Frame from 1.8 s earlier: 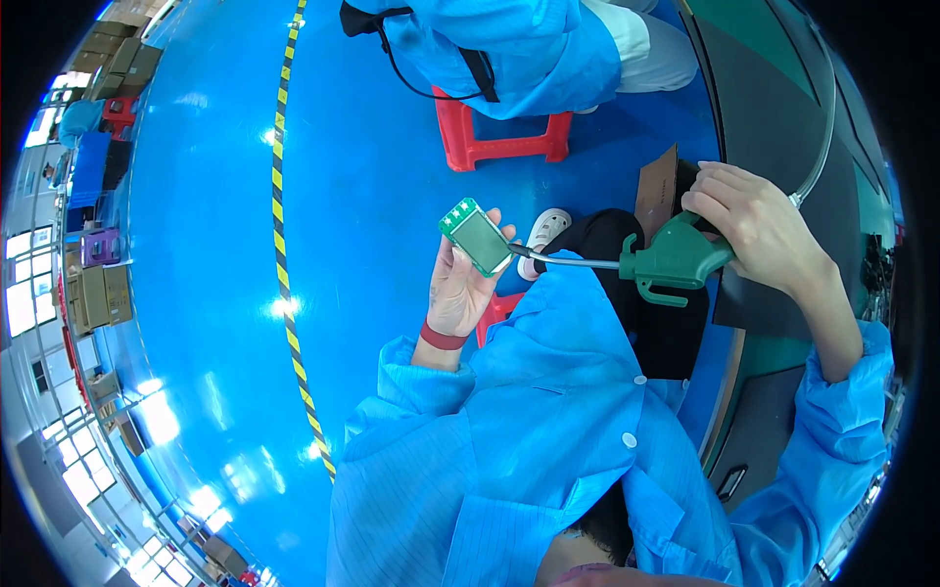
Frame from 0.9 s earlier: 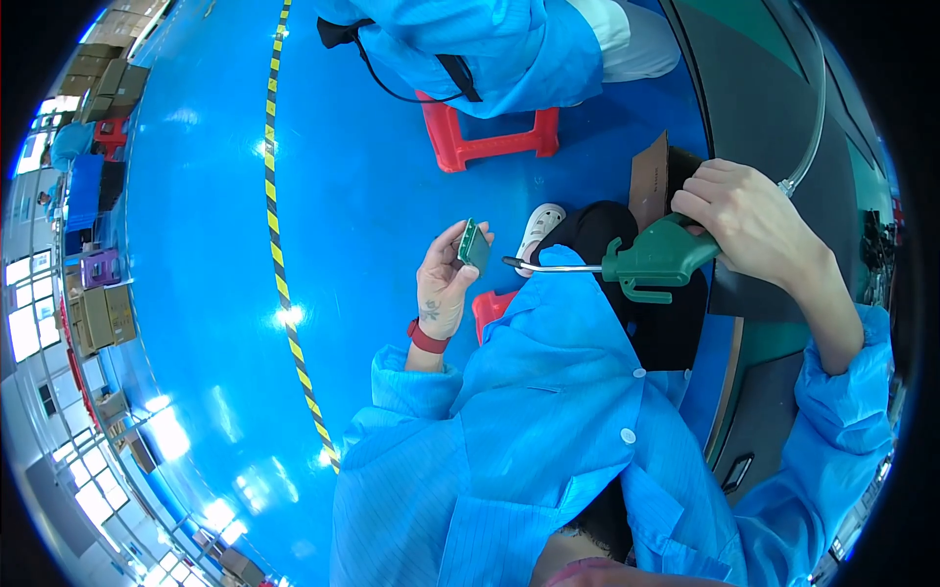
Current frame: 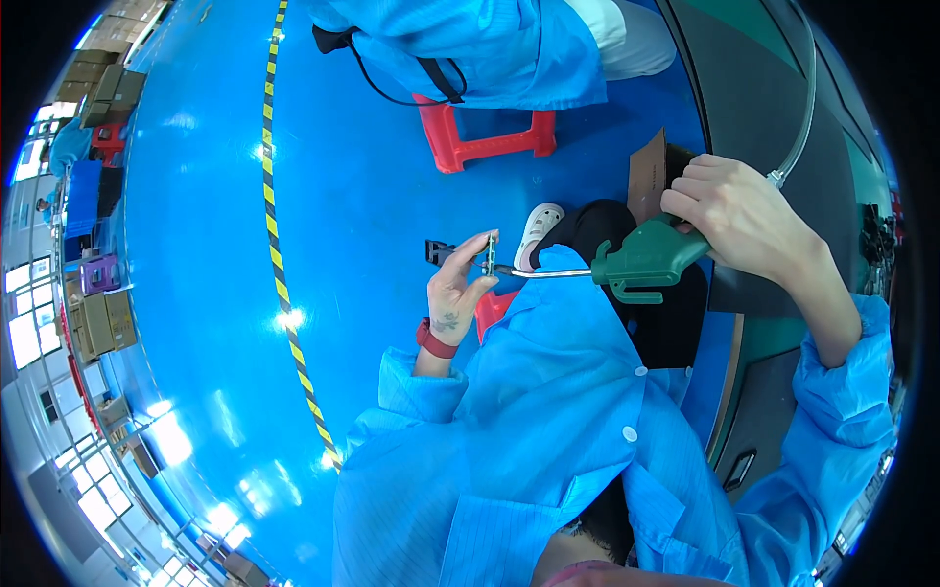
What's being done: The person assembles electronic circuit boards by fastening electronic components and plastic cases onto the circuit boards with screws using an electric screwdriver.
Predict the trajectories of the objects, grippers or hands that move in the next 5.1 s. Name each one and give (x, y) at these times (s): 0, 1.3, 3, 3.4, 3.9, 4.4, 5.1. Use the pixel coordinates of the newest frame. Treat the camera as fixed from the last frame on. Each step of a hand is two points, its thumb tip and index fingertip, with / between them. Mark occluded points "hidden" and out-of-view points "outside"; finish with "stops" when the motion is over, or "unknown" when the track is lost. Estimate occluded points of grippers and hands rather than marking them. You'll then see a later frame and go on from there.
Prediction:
green LCD circuit board with cable and black case: (491, 254) (459, 238) (456, 212) (460, 210) (470, 211) (468, 222) (477, 229)
left hand: (501, 283)/(485, 236) (439, 257)/(441, 210) (462, 216)/(429, 172) (443, 210)/(431, 167) (431, 212)/(440, 178) (432, 215)/(447, 185) (445, 214)/(473, 202)

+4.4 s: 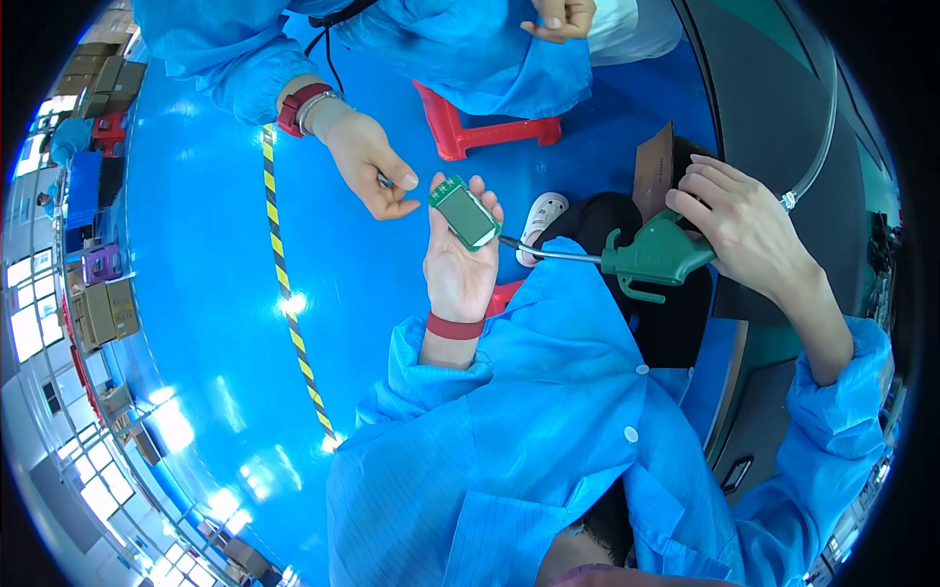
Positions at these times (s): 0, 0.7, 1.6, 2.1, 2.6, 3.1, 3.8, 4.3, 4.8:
green LCD circuit board with cable and black case: (466, 214) (476, 221) (478, 225) (471, 196) (502, 165) outside stops
green air blow gun: (656, 255) (664, 245) (664, 246) (679, 254) (692, 259) (716, 252) (752, 227) (766, 226) (758, 216)
left hand: (428, 207)/(445, 176) (441, 206)/(471, 193) (442, 209)/(473, 198) (430, 189)/(460, 169) (450, 192)/(482, 150) (461, 150)/(485, 107) (484, 191)/(492, 181) (516, 212)/(529, 208) (517, 215)/(525, 210)
right hand: (691, 213)/(688, 205) (710, 220)/(699, 202) (705, 221)/(699, 204) (714, 223)/(704, 205) (722, 223)/(714, 207) (734, 218)/(729, 200) (736, 187)/(736, 169) (754, 187)/(751, 167) (745, 183)/(740, 161)

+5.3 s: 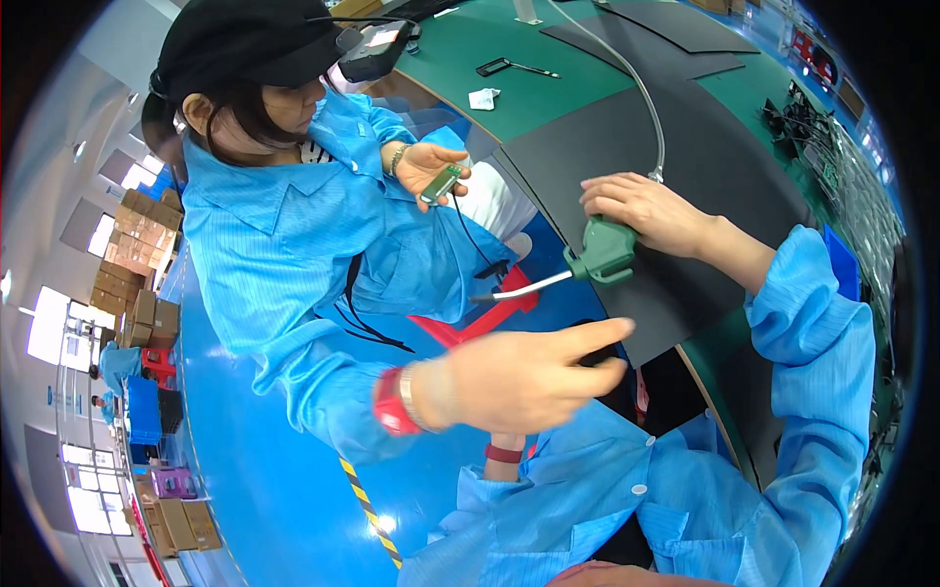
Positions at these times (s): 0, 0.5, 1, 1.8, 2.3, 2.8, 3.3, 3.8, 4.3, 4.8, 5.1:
green air blow gun: (607, 247) (574, 178) (512, 152) (489, 104) stops
left hand: (507, 382)/(514, 375) (499, 385)/(503, 379) (498, 388)/(502, 382) (514, 378)/(519, 373) (515, 382)/(521, 376) (561, 419)/(578, 399) (487, 440)/(530, 403) (473, 382)/(480, 361) (521, 371)/(518, 349) (551, 349)/(557, 334) (577, 344)/(583, 343)
right hand: (615, 224)/(597, 214) (586, 179)/(564, 165) (544, 161)/(520, 145) (624, 246)/(611, 239) (703, 396)/(691, 391) (534, 455)/(518, 440) (478, 452)/(463, 433) (541, 402)/(532, 380) (561, 388)/(555, 367) (586, 384)/(585, 370) (603, 387)/(602, 373)

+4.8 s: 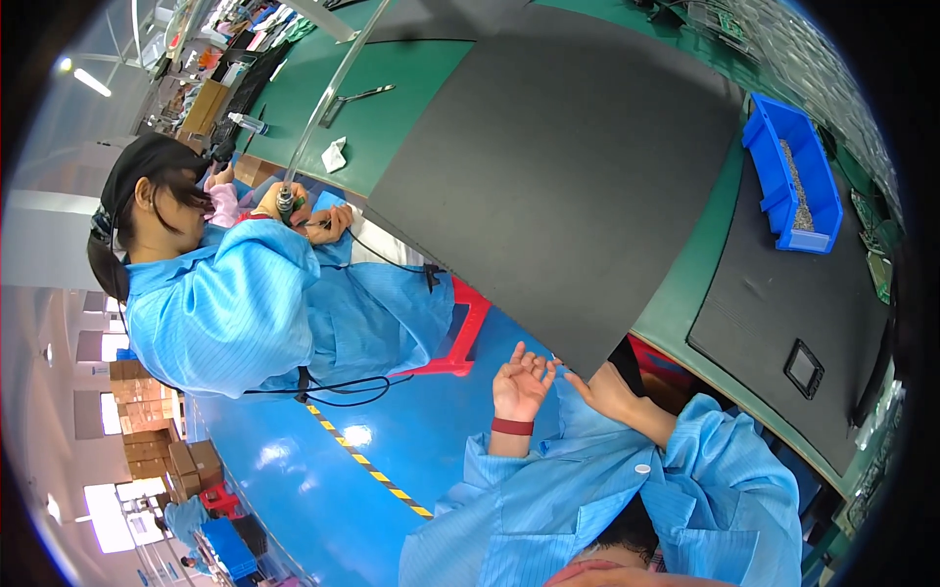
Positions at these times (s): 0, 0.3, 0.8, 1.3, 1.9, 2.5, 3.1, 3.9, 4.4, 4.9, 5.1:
left hand: (520, 364)/(519, 346) (544, 344)/(551, 339) (582, 381)/(621, 366) (593, 406)/(629, 397) (755, 412)/(769, 406) (750, 363)/(772, 376) (676, 362)/(703, 372) (661, 353)/(679, 355) (690, 376)/(706, 386) (717, 426)/(722, 429) (731, 421)/(745, 390)
right hand: (570, 379)/(564, 366) (585, 381)/(578, 368) (586, 437)/(576, 409) (691, 479)/(694, 468) (747, 481)/(758, 466) (818, 467)/(837, 447) (886, 266)/(887, 240) unknown

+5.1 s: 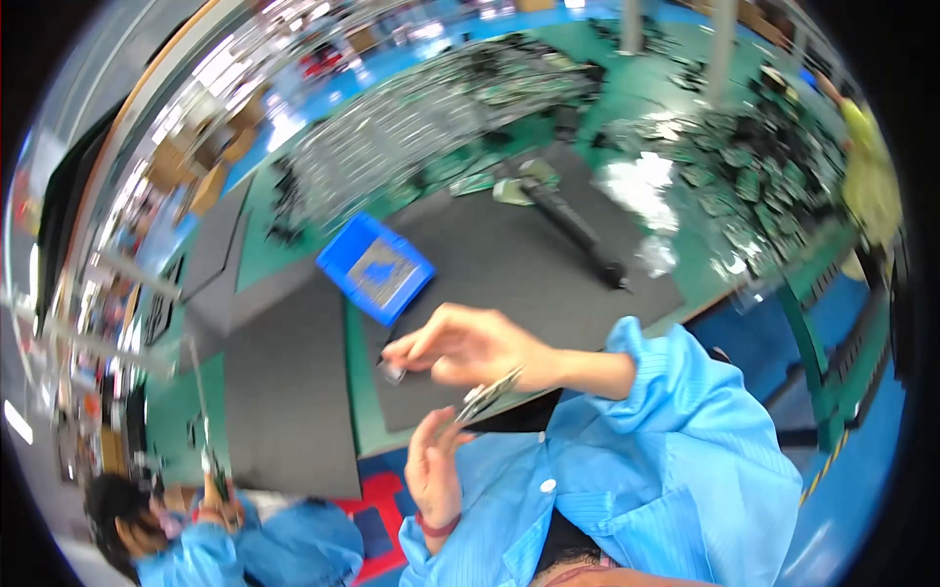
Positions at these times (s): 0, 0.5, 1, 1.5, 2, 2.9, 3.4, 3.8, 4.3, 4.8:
green LCD circuit board with cable and black case: (485, 399) (500, 447) (504, 465) (465, 458) (477, 406) (498, 410) (502, 412) (504, 414) (500, 414) (495, 416)
left hand: (434, 444)/(442, 414) (455, 442)/(474, 403) (493, 488)/(496, 430) (469, 485)/(444, 419) (476, 436)/(489, 403) (498, 441)/(511, 413) stops
right hand: (442, 377)/(424, 355) (469, 416)/(452, 399) (479, 430)/(458, 420) (499, 370)/(483, 358) (509, 431)/(517, 423) (520, 440)/(534, 430) (520, 442)/(534, 433) unknown

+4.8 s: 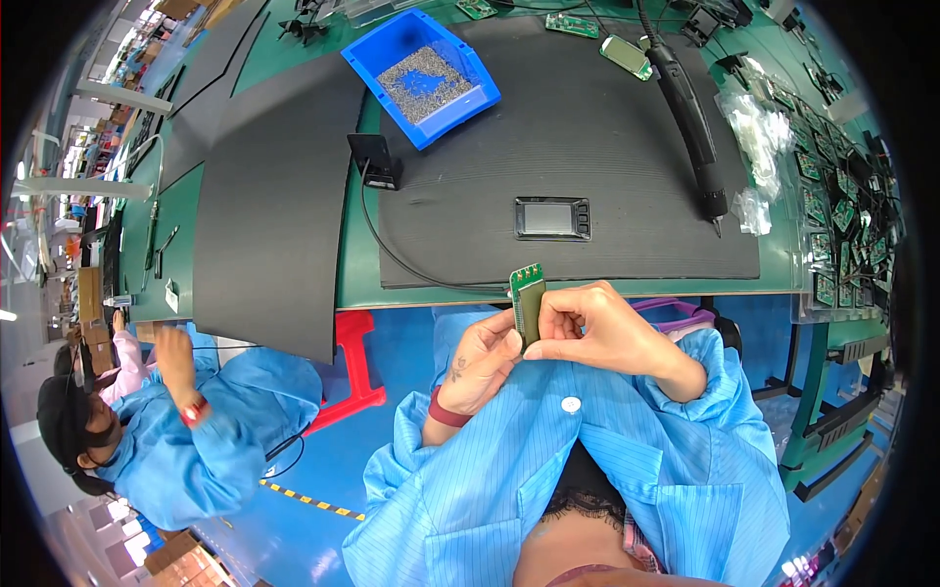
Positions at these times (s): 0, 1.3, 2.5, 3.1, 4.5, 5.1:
green LCD circuit board with cable and black case: hidden (191, 359) (191, 359) (191, 359) (212, 186) (459, 105)
green LCD circuit board with cable and black case: (527, 305) (497, 307) (518, 314) (546, 306) (552, 213) (552, 213)
clear protective screen film: hidden (572, 239) (673, 162) (753, 215) hidden hidden
right hand: (538, 349)/(556, 348) (613, 252)/(610, 251) (705, 194)/(705, 193) (755, 225)/(752, 217) (628, 237)/(624, 223) (630, 246)/(627, 232)

